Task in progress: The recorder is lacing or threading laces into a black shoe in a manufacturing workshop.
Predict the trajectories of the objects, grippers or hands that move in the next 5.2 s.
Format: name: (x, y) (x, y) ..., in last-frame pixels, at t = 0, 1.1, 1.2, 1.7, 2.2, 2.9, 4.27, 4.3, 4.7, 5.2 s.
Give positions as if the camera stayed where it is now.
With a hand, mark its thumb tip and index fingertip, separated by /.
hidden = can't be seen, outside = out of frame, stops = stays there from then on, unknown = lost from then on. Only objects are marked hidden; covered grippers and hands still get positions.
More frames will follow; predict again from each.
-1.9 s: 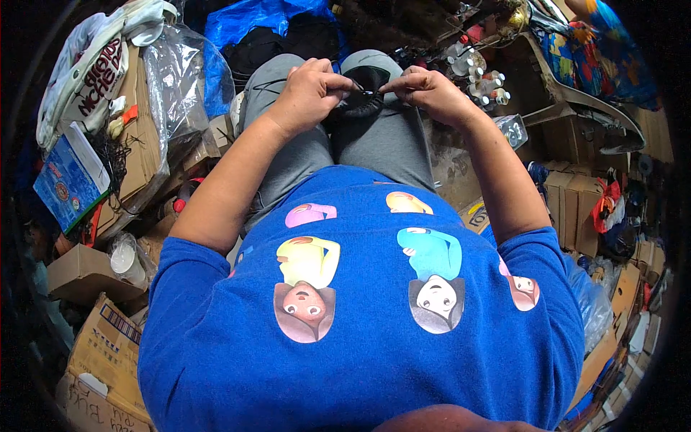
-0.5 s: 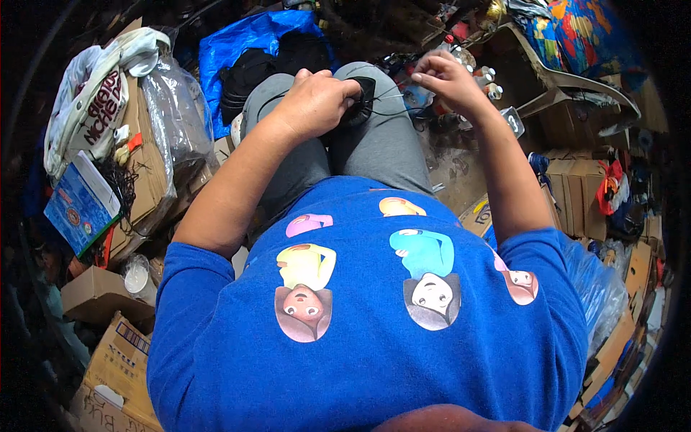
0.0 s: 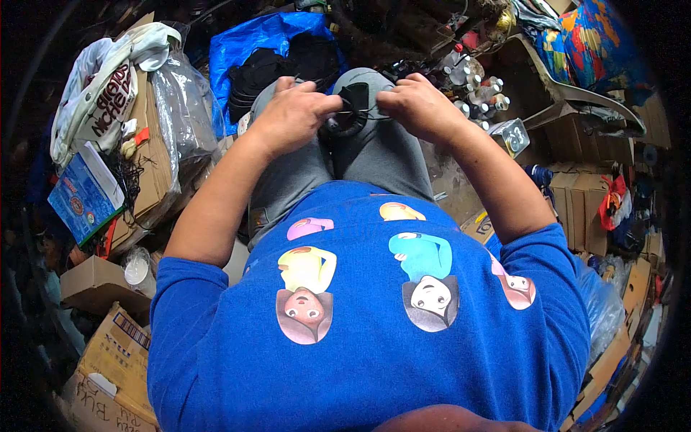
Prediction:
black lacing cord: (374, 117) (317, 100) (362, 112) (376, 109) (384, 111) (375, 119) (388, 105) (383, 100) (373, 113) (378, 125)
metal needle: hidden hidden hidden hidden hidden (371, 112) (450, 72) (447, 66) (437, 76) (422, 91)
left hand: (318, 113)/(330, 109) (261, 119)/(263, 118) (267, 87)/(270, 92) (99, 142)/(96, 131) (332, 109)/(349, 81) (365, 110)/(373, 104) (273, 69)/(278, 91) (270, 48)/(288, 77) (254, 54)/(269, 69) (375, 104)/(371, 94)
right hand: (395, 106)/(389, 106) (371, 95)/(382, 95) (384, 66)/(374, 68) (515, 132)/(516, 127) (413, 117)/(406, 107) (382, 120)/(380, 110) (432, 67)/(418, 73) (440, 60)/(423, 62) (448, 119)/(434, 120) (388, 124)/(405, 124)

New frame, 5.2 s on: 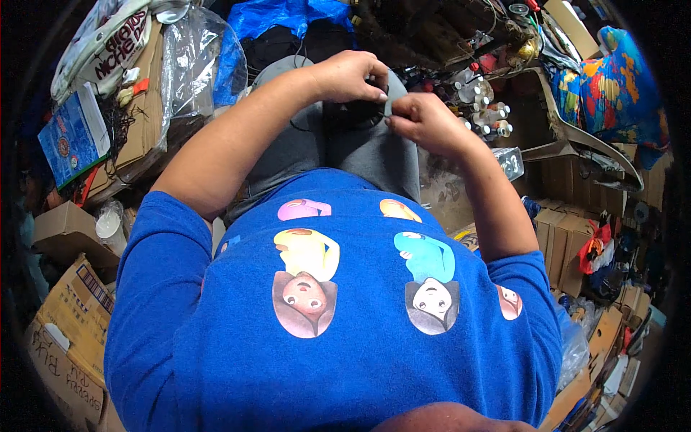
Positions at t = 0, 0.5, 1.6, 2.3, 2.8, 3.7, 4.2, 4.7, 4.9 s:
black lacing cord: (378, 121) (392, 108) (400, 123) (380, 113) (393, 92) (407, 130) stops
metal needle: (430, 97) (409, 110) (386, 107) (367, 100) (374, 101) stops
metal needle: hidden hidden hidden hidden (363, 94) (364, 97) (365, 98) (379, 101) (384, 103)
left hand: (380, 100)/(378, 89) (373, 96)/(376, 90) (371, 102)/(388, 97) (350, 72)/(377, 62) (335, 98)/(354, 89) (343, 101)/(361, 92) (346, 95)/(357, 87) (366, 102)/(370, 95) (355, 93)/(357, 85)
right hand: (389, 122)/(406, 125) (417, 121)/(412, 114) (404, 118)/(393, 109) (391, 111)/(385, 100) (401, 120)/(381, 105) (396, 119)/(383, 102) (396, 116)/(384, 101) (379, 107)/(376, 97) (385, 103)/(392, 100)

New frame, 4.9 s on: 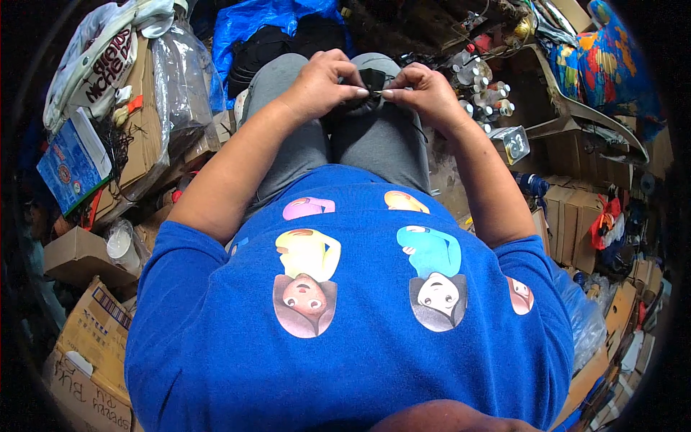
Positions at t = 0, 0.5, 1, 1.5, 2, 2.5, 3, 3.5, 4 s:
black leather shoe upper: (364, 95) (364, 96) (363, 95) (337, 93) (329, 104) (345, 93) (348, 98) (352, 98) (357, 101)
black lacing cord: (412, 122) (390, 110) (395, 91) (371, 84) (361, 83) (379, 91) (392, 109) (395, 128) (384, 136)
metal needle: (386, 94) (399, 97) hidden hidden hidden hidden (409, 94) (379, 93) hidden
left hand: (355, 87)/(356, 79) (361, 90)/(365, 85) (355, 93)/(359, 87) (279, 91)/(282, 86) (251, 34)/(259, 39) (76, 139)/(72, 138) (353, 89)/(363, 71) (370, 93)/(371, 88) (366, 100)/(383, 95)
right hand: (387, 94)/(393, 91) (407, 122)/(408, 117) (426, 77)/(425, 71) (442, 101)/(445, 97) (491, 52)/(477, 65) (531, 140)/(531, 134) (413, 104)/(407, 90) (393, 98)/(388, 88) (404, 108)/(391, 107)

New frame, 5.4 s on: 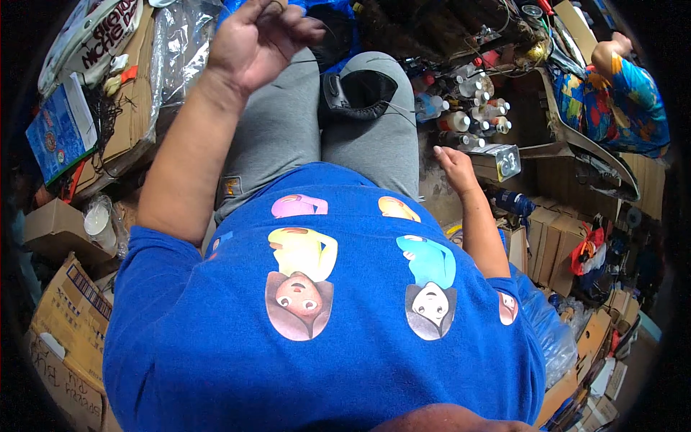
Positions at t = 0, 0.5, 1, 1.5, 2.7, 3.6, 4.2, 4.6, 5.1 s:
black lacing cord: (394, 108) (394, 105) (380, 104) (390, 111) stops
metal needle: hidden hidden hidden (418, 92) (379, 97) (384, 98) (380, 100) (378, 98) (386, 100)
left hand: outside/(267, 8) (319, 74)/(324, 55) (335, 88)/(342, 75) (376, 88)/(377, 79) (362, 88)/(380, 88) (366, 93)/(385, 88) (362, 92)/(379, 91) (365, 92)/(383, 91) (368, 94)/(384, 90)
right hand: (435, 149)/(439, 158) (483, 105)/(489, 91) (374, 87)/(386, 85) (428, 113)/(434, 125) (403, 112)/(393, 100) (404, 111)/(390, 96) (406, 116)/(393, 101) (404, 114)/(389, 101) (401, 110)/(389, 99)

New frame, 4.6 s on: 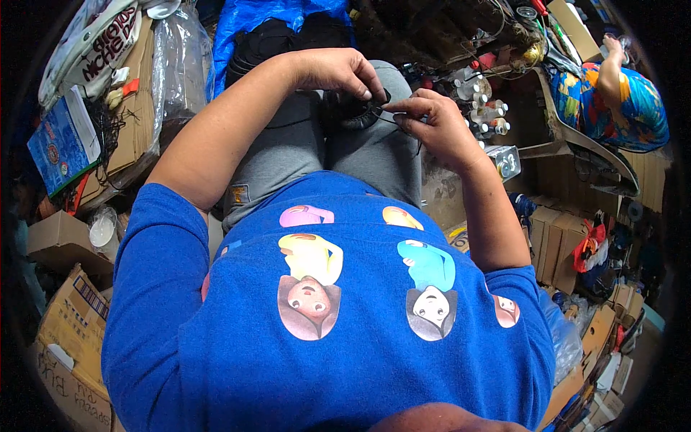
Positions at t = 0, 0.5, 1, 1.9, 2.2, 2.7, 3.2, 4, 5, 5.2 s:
black lacing cord: (393, 122) (396, 121) (380, 119) (387, 128) (387, 128) (388, 126) (390, 128) (397, 115) (384, 114) (385, 111)
metal needle: (380, 108) (388, 109) (367, 104) (376, 106) (375, 106) (377, 105) (394, 102) (423, 97) hidden hidden
left hand: (367, 102)/(384, 100) (370, 104)/(385, 99) (264, 85)/(280, 69) (336, 103)/(353, 95) (337, 104)/(353, 98) (351, 105)/(364, 98) (365, 109)/(367, 101) (360, 102)/(364, 96) (329, 63)/(328, 71) (335, 134)/(329, 128)
right hand: (405, 123)/(390, 110) (402, 119)/(391, 108) (393, 123)/(382, 110) (402, 113)/(384, 105) (404, 116)/(384, 106) (398, 121)/(382, 107) (381, 112)/(378, 104) (431, 102)/(430, 106) (490, 45)/(465, 41) (416, 107)/(408, 113)

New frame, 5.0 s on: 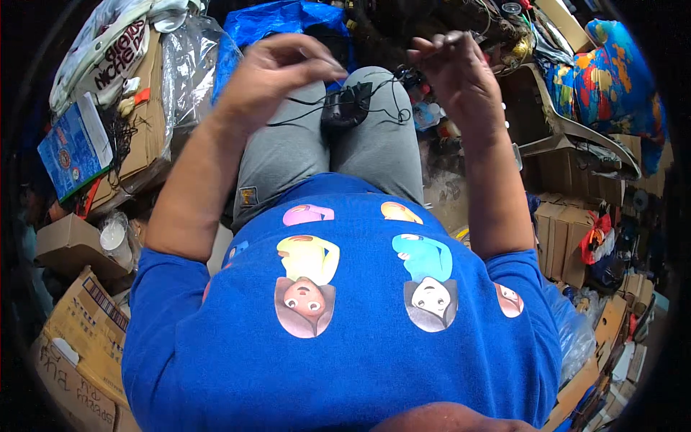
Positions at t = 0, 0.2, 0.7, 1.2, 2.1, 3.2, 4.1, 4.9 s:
black lacing cord: (380, 106) (382, 105) (382, 107) (390, 111) (378, 122) (396, 119) (406, 127) (405, 131)
left hand: (328, 61)/(327, 69) (337, 128)/(331, 124) (128, 83)/(127, 67) (361, 98)/(361, 88) (360, 110)/(375, 103) (266, 98)/(261, 105) (360, 88)/(364, 77) (368, 97)/(373, 93)
right hand: (473, 36)/(450, 35) (410, 99)/(404, 107) (507, 186)/(505, 180) (391, 99)/(386, 89) (390, 108)/(383, 108) (455, 159)/(461, 170) (400, 94)/(398, 97) (404, 115)/(393, 103)

